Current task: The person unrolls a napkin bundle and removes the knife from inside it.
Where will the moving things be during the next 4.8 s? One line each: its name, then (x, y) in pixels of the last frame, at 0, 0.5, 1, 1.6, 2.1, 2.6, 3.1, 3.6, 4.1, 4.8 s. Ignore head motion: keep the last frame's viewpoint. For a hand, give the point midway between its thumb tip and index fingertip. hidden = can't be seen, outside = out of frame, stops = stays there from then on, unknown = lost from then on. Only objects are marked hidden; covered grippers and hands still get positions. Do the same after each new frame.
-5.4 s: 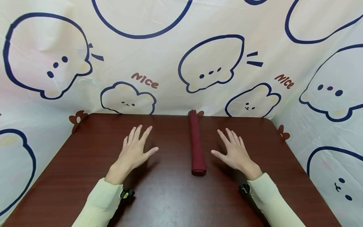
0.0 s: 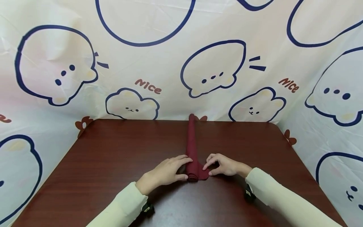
left hand: (187, 169) (188, 167) (192, 160) (194, 163) (191, 163) (187, 162) (183, 162) (185, 162) (193, 161) (187, 161)

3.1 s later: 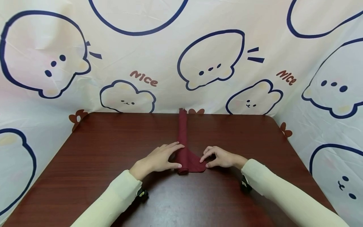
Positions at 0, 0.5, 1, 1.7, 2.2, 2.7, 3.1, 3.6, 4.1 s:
dark red cloth napkin: (185, 144) (185, 144) (185, 144) (184, 144) (183, 144) (181, 145) (179, 146) stops
left hand: (180, 156) (182, 156) (190, 155) (184, 155) (180, 155) (175, 154) (171, 155) stops

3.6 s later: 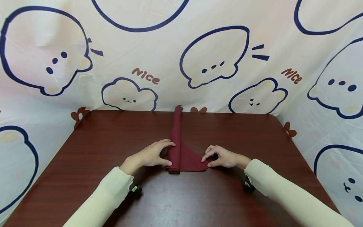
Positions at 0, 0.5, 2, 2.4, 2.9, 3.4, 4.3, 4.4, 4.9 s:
dark red cloth napkin: (180, 145) (180, 145) (180, 145) (179, 146) (174, 147) (172, 147) (178, 148) (180, 148) (189, 148)
left hand: (170, 154) (170, 154) (179, 155) (174, 154) (164, 153) (157, 153) (165, 154) (167, 154) (178, 154)
right hand: (201, 164) (201, 164) (201, 164) (200, 164) (201, 164) (200, 165) (207, 165) (209, 165) (219, 164)

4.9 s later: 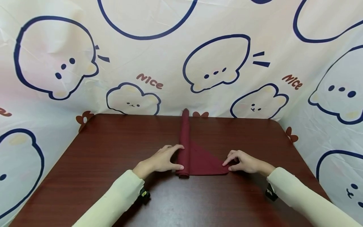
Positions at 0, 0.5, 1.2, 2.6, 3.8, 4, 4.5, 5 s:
left hand: (181, 157) (180, 157) (189, 155) (182, 158) (169, 157) stops

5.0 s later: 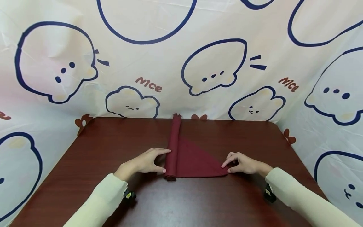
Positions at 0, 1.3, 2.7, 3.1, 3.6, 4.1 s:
left hand: (165, 160) (175, 159) (166, 158) stops

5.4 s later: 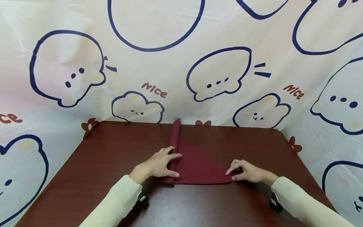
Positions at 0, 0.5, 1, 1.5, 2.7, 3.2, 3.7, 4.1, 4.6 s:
left hand: (177, 165) (176, 165) (173, 164) (170, 163) (159, 163) (156, 163) (156, 164) (156, 162) (161, 158)

